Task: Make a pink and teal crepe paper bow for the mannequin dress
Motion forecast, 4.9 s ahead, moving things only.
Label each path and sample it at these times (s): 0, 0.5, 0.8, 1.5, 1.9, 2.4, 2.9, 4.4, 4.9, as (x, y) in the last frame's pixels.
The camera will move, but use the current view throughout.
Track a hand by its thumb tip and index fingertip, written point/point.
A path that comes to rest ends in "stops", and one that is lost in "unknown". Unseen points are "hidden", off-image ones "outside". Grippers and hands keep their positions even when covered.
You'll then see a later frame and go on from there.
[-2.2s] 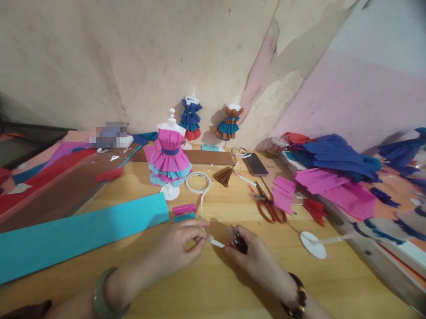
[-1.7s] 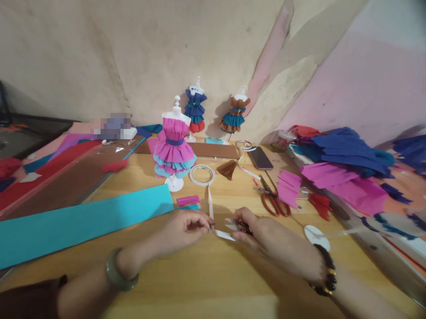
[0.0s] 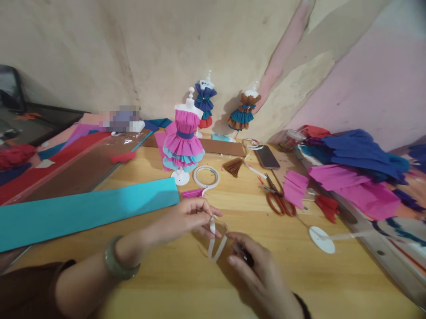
black thread snips: (243, 253) (233, 234) (227, 234) (225, 232) (225, 233) (240, 235) (248, 203) stops
white tape strip: (216, 248) (210, 252) (208, 254) (207, 255) (206, 254) (209, 263) (204, 252) (202, 258) (200, 257)
left hand: (218, 217)/(210, 222) (220, 229)/(211, 232) (214, 231)/(208, 234) (215, 230)/(210, 235) (217, 228)/(209, 231) (218, 226)/(211, 227) (221, 218)/(212, 224) (220, 230)/(221, 220) (214, 239)/(221, 219)
right hand: (227, 251)/(223, 242) (224, 237)/(228, 239) (216, 242)/(219, 239) (216, 241)/(217, 241) (219, 240)/(221, 242) (238, 238)/(230, 227) (228, 223)/(225, 222) (247, 165)/(247, 163) unknown

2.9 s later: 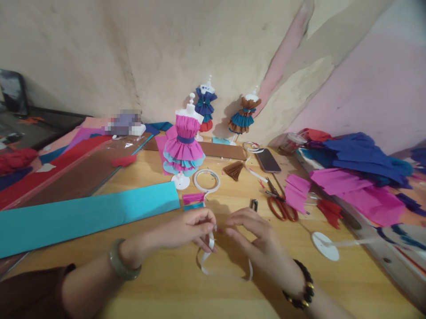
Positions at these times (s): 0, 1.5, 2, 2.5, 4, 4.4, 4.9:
white tape strip: (205, 261) (203, 267) (202, 266) (201, 267) (209, 255) (215, 262) (219, 261)
pink pleated crepe paper piece: (193, 198) (193, 198) (193, 198) (193, 198) (193, 198) (193, 198) (202, 197)
left hand: (222, 225)/(213, 230) (221, 237)/(222, 226) (216, 246)/(222, 225) (215, 248)/(222, 225) (219, 224)/(224, 209) (219, 228)/(222, 199) (201, 212)/(203, 201)
right hand: (230, 229)/(227, 229) (249, 170)/(248, 167) unknown

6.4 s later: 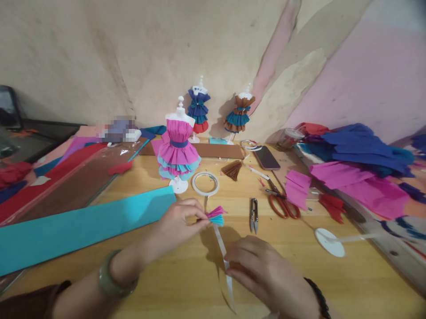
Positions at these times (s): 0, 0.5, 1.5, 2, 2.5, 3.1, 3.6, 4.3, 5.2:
white tape strip: (227, 268) (225, 274) (235, 263) (222, 250) stops
pink pleated crepe paper piece: (216, 212) (226, 224) (210, 196) (217, 210) (215, 214) (217, 213) (214, 219) (209, 219) (212, 225)
teal pleated crepe paper piece: (217, 221) (228, 230) (211, 201) (217, 219) (214, 223) (212, 222) (210, 223) hidden (209, 232)
left hand: (209, 220)/(209, 225) (221, 231)/(221, 236) (209, 205)/(203, 209) (208, 222)/(213, 225) (208, 225)/(212, 227) (211, 223)/(216, 225) (212, 226)/(216, 223) (212, 221)/(217, 213) (208, 228)/(216, 234)
right hand: (229, 270)/(224, 265) (236, 282)/(221, 268) (261, 283)/(254, 289) (226, 228)/(217, 220) (222, 221)/(212, 221) (222, 221)/(215, 222) (222, 223)/(216, 225) (221, 224)/(215, 224) (220, 227)/(214, 229)

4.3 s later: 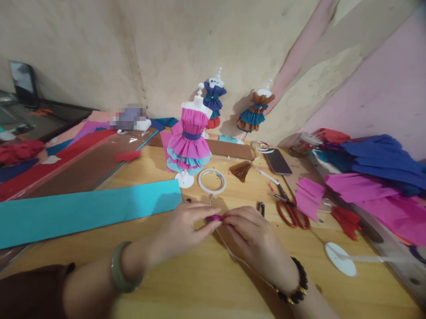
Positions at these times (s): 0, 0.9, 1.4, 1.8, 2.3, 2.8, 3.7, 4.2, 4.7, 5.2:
white tape strip: (232, 254) (232, 254) (232, 254) (232, 254) (232, 254) (232, 254) (232, 254) (229, 256) (230, 257) (219, 224)
pink pleated crepe paper piece: (216, 218) (218, 224) (216, 225) (219, 222) (220, 225) (220, 222) (214, 222) (218, 214) (215, 200) (219, 204)
teal pleated crepe paper piece: hidden (213, 231) (211, 228) (211, 234) (210, 235) (215, 226) (219, 225) (222, 219) (220, 206) (222, 211)
left hand: (217, 220)/(223, 213) (212, 226)/(220, 234) (217, 228)/(219, 232) (220, 227)/(220, 231) (222, 227)/(220, 231) (218, 229)/(224, 226) (212, 223)/(216, 227) (209, 217)/(212, 222) (204, 210)/(206, 213) (206, 213)/(209, 218)
right hand: (227, 224)/(221, 224) (226, 227)/(218, 228) (225, 226)/(219, 227) (225, 228)/(219, 228) (227, 228)/(221, 230) (227, 229)/(221, 221) (223, 227)/(216, 221) (245, 262)/(241, 271) (220, 237)/(225, 243) (218, 222)/(218, 231)

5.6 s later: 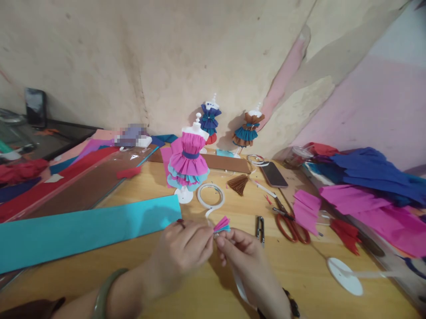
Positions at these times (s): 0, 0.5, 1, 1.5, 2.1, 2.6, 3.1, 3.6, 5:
white tape strip: (238, 282) (239, 280) (238, 277) (239, 274) (238, 271) (230, 277) (232, 274) (231, 273) (231, 266)
left hand: (207, 232)/(212, 239) (211, 236)/(213, 238) (207, 238)/(215, 233) (209, 242)/(220, 234) (210, 225)/(216, 227) (210, 227)/(215, 229) (220, 232)/(216, 232) (221, 231)/(217, 231) (217, 227)/(211, 229)
right hand: (215, 238)/(217, 250) (216, 234)/(220, 248) (218, 233)/(221, 247) (220, 232)/(220, 245) (221, 235)/(222, 227) (216, 237)/(216, 240) (218, 231)/(213, 231) (219, 230)/(213, 234) (219, 232)/(214, 209)

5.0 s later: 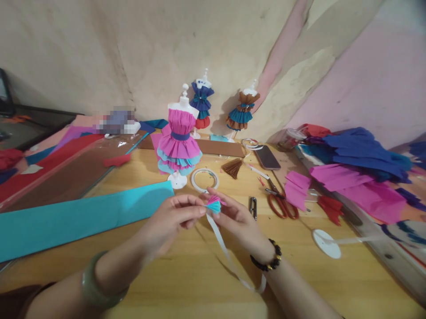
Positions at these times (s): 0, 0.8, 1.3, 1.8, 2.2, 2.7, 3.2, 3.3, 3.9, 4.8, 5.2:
white tape strip: (222, 244) (209, 232) (210, 232) (212, 235) (212, 235) (212, 238) (218, 233) (218, 236) (212, 235) stops
pink pleated crepe paper piece: (213, 198) (214, 202) (215, 202) (224, 206) (222, 211) (213, 222) (222, 213) (226, 208) (220, 208) (215, 207) (216, 207)
teal pleated crepe paper piece: (214, 206) (215, 208) (215, 207) (217, 211) (218, 216) (217, 214) (222, 202) (221, 203) (214, 204) stops
left hand: (208, 209)/(203, 211) (210, 212)/(202, 220) (210, 211)/(200, 223) (212, 214)/(203, 226) (211, 219)/(206, 228) (213, 218)/(208, 230) (216, 212)/(214, 229) (217, 219)/(211, 211) (207, 215)/(214, 218) (205, 216)/(205, 225) (207, 214)/(204, 226)
right hand: (211, 213)/(205, 191) (210, 216)/(207, 212) (213, 218)/(210, 210) (211, 215)/(213, 216) (211, 221)/(211, 214) (211, 224)/(210, 222) (221, 215)/(218, 217) (219, 214)/(218, 217) (212, 214)/(211, 216) stops

